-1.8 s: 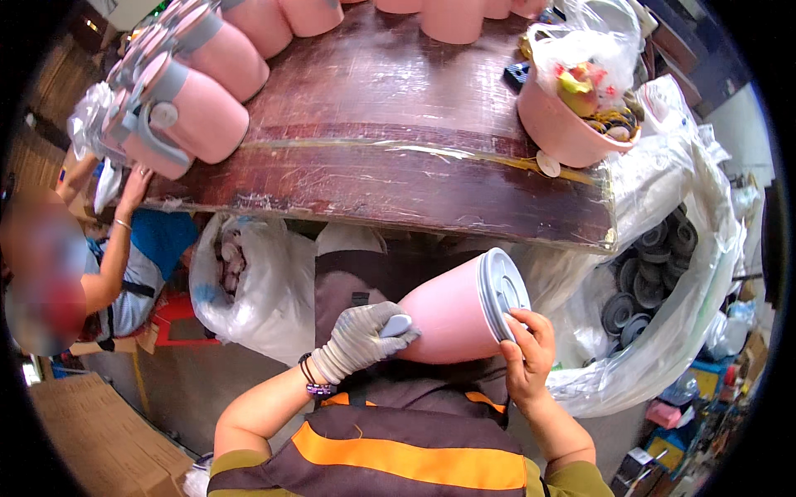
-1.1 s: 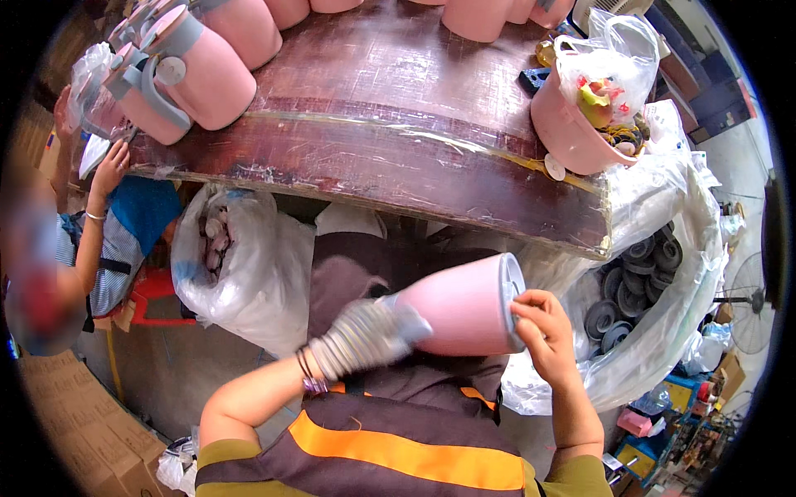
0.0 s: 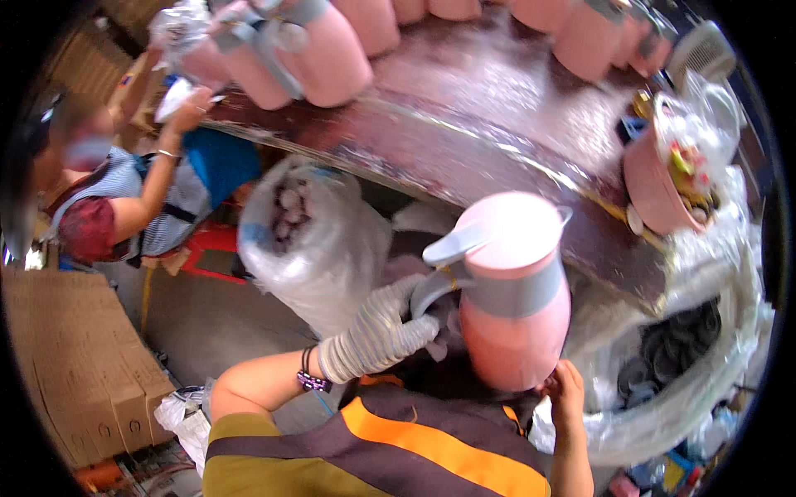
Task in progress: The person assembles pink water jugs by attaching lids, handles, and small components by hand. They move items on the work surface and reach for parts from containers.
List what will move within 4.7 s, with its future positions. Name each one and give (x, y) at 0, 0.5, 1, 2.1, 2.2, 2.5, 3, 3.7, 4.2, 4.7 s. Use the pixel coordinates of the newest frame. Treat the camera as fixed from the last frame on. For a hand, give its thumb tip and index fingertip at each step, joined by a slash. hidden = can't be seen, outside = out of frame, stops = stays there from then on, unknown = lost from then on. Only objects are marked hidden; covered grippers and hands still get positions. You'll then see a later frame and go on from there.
pink jug with pink lid: (512, 296) (306, 59) (326, 46) stops
pink jug with pink lid: (588, 37) (588, 37) (588, 37) (554, 167) (566, 180) (585, 195) (596, 181) (626, 189) stops
round white tag with gold string: (634, 220) (634, 220) (634, 220) (634, 220) (634, 220) (625, 224) (615, 272) (641, 285) (638, 268) (615, 242)
left hand: (442, 315)/(447, 280) (313, 106)/(289, 91) (391, 127)/(370, 90) (493, 177)/(476, 133) (532, 214)/(517, 201) (556, 274)/(552, 243) (551, 237)/(559, 223) (538, 202)/(568, 209) (561, 246)/(590, 216) (563, 255)/(604, 198)
right hand: (563, 361)/(551, 367) (544, 342)/(538, 346) (575, 226)/(571, 220) (633, 158)/(632, 141) (651, 177)/(649, 172) (592, 253)/(620, 231) (607, 269)/(612, 262) (650, 270)/(632, 245) (639, 261)/(625, 248) (631, 252)/(637, 239)

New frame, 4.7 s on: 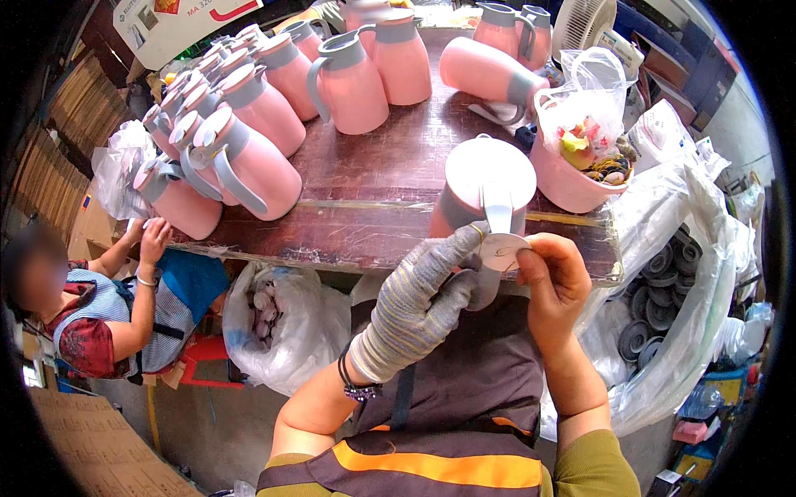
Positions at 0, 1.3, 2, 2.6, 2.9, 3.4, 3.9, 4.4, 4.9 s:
pink jug with pink lid: (483, 205) (480, 275) (489, 363) (487, 357) (499, 346) (528, 341) (468, 354) (468, 361) (466, 361)
grey round jug base: hidden hidden hidden hidden hidden (572, 327) (520, 344) (523, 377) (547, 370)
round white tag with gold string: (502, 252) (396, 274) hidden hidden hidden hidden hidden hidden (427, 373)
left hand: (460, 282)/(471, 226) (399, 269)/(396, 257) (436, 365)/(448, 345) (439, 371)/(441, 347) (449, 364)/(451, 339) (470, 368)/(464, 360) (434, 361)/(422, 351) (435, 350)/(435, 341) (421, 387)/(422, 395)
right hand: (523, 253)/(526, 240) (535, 310)/(537, 286) (545, 332)/(537, 339) (588, 286)/(599, 273) (600, 295)/(606, 288) (580, 360)/(581, 346) (523, 395)/(521, 374) (530, 397)/(526, 365) (539, 380)/(548, 351)

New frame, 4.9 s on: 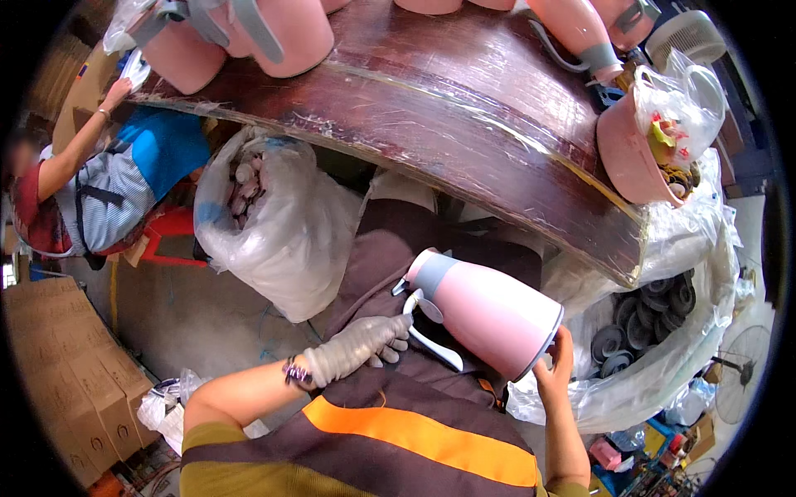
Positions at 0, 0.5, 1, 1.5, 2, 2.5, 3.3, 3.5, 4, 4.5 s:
pink jug with pink lid: (485, 313) (500, 314) (300, 76) (283, 53) (245, 52) (230, 40) (233, 24) stops
pink jug without lid: outside outside outside outside outside outside outside (451, 53) (474, 309) (465, 304)
grey round jug base: (542, 344) (535, 369) hidden hidden hidden hidden hidden hidden hidden hidden
round white tag with gold string: (430, 311) (450, 294) (352, 170) (259, 59) (243, 69) (226, 28) (219, 5) stops
left hand: (412, 322)/(408, 328) (438, 298)/(438, 293) (283, 161)/(274, 104) (305, 129)/(286, 136) (320, 125)/(303, 92) (273, 123)/(255, 101) (289, 93)/(269, 76) (294, 93)/(280, 75) (486, 294)/(481, 259) (493, 274)/(481, 251)
right hand: (532, 352)/(548, 324) (523, 364)/(547, 345) (516, 323)/(508, 319) (503, 332)/(496, 329) (498, 315)/(495, 305) (441, 219)/(437, 201) outside (529, 93)/(565, 58) (576, 294)/(595, 276) (657, 342)/(686, 350)

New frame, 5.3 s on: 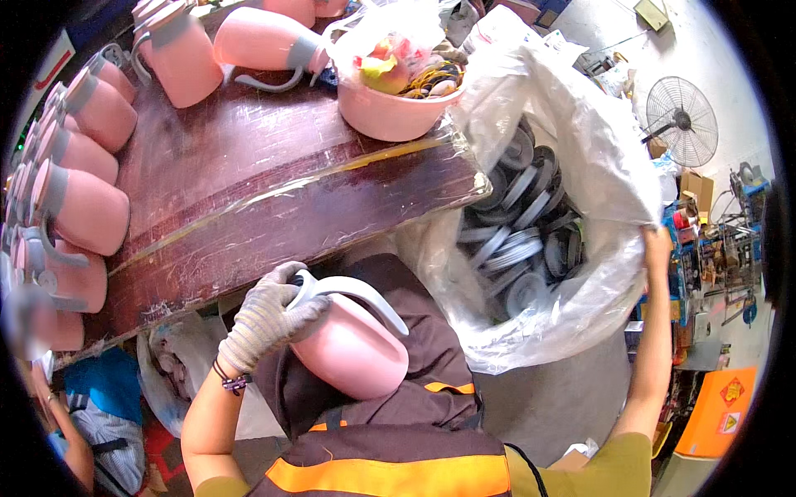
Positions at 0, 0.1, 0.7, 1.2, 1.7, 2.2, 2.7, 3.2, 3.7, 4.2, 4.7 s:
pink jug without lid: (348, 342) (339, 344) (333, 346) (306, 353) (308, 342) (329, 339) (318, 337) (315, 339) (312, 347) (320, 353) (311, 345)
grey round jug base: hidden hidden hidden (463, 277) (443, 314) (407, 293) (394, 305) (393, 311) (393, 317) (401, 329) (384, 318)
large clear plastic bag of grey bases: (541, 211) (517, 213) (504, 229) stops
left hand: (319, 307)/(307, 301) (301, 315)/(291, 310) (287, 315)/(282, 318) (231, 330)/(237, 317) (223, 333)/(238, 321) (244, 344)/(260, 333) (236, 362)/(241, 341) (227, 387)/(195, 341) (214, 392)/(202, 350) (220, 379)/(231, 345) (220, 373)/(231, 350)
right hand: (646, 230)/(650, 225) (619, 235)/(635, 223) (453, 320)/(462, 279) (482, 275)/(479, 263) (447, 346)/(448, 323) (429, 321)/(428, 302) (411, 351)/(403, 330) (388, 308)/(375, 285) (389, 319)/(375, 291) (433, 247)/(395, 223) (392, 328)/(372, 287)

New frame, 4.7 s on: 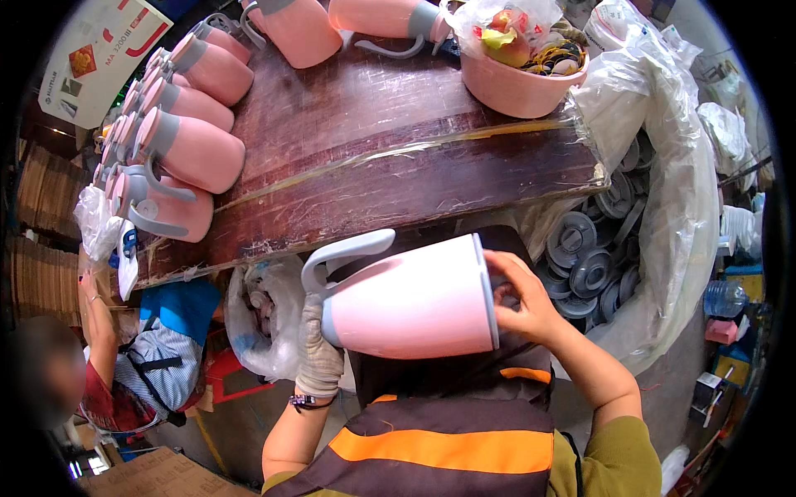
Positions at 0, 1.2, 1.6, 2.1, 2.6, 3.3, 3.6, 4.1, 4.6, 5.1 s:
pink jug without lid: (408, 301) (333, 134) (329, 145) (334, 147) (334, 147) (334, 147) (334, 147) (336, 181) (259, 175) (220, 141)
round white tag with gold string: hidden hidden (551, 67) (411, 223) (404, 229) (391, 239) (375, 244) (265, 223) hidden hidden
left hand: (311, 307)/(328, 289) (333, 199)/(322, 167) (301, 216)/(331, 194) (371, 222)/(366, 199) (357, 223)/(355, 206) (377, 282)/(356, 210) (370, 276)/(351, 213) (253, 239)/(245, 221) (350, 212)/(335, 188) (301, 186)/(259, 180)
right hand: (490, 304)/(482, 260) (578, 69)/(579, 64) (571, 79)/(563, 70) (400, 204)/(413, 197) (407, 207)/(417, 200) (411, 250)/(416, 246) (391, 265)/(393, 238) (413, 235)/(415, 213) (358, 173)/(358, 139) (410, 75)/(415, 46)

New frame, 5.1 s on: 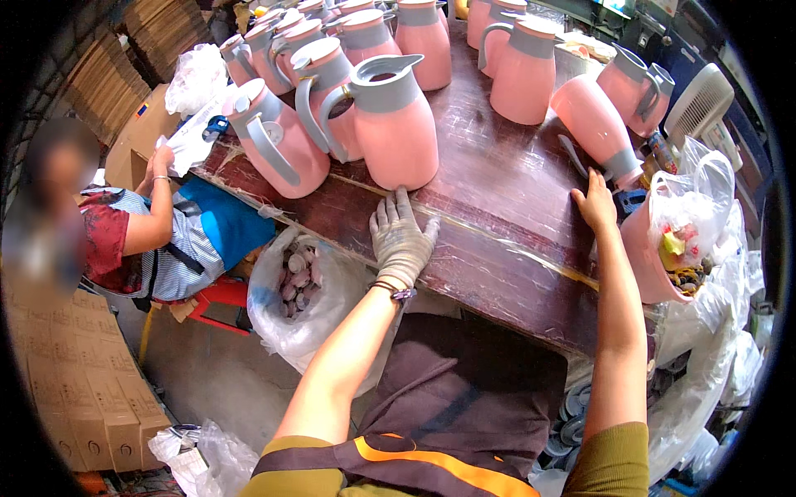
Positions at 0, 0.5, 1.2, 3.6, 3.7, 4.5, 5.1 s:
pink jug with pink lid: (597, 128) (527, 247) (537, 446) (543, 377) (530, 383) (568, 356) (520, 354)
grey round jug base: hidden hidden (585, 393) (577, 373) (566, 387) (562, 396) hidden
left hand: (435, 221)/(402, 187) (419, 199)/(402, 179) (524, 376)/(527, 350) (395, 302)/(417, 290) (399, 298)/(419, 298) (446, 334)/(467, 304) (439, 323)/(422, 267)
right hand: (574, 190)/(592, 167) (578, 282)/(587, 271) (586, 411)/(599, 402) (563, 419)/(574, 394) (551, 422)/(581, 379) (535, 402)/(582, 372) (559, 364)/(542, 368)

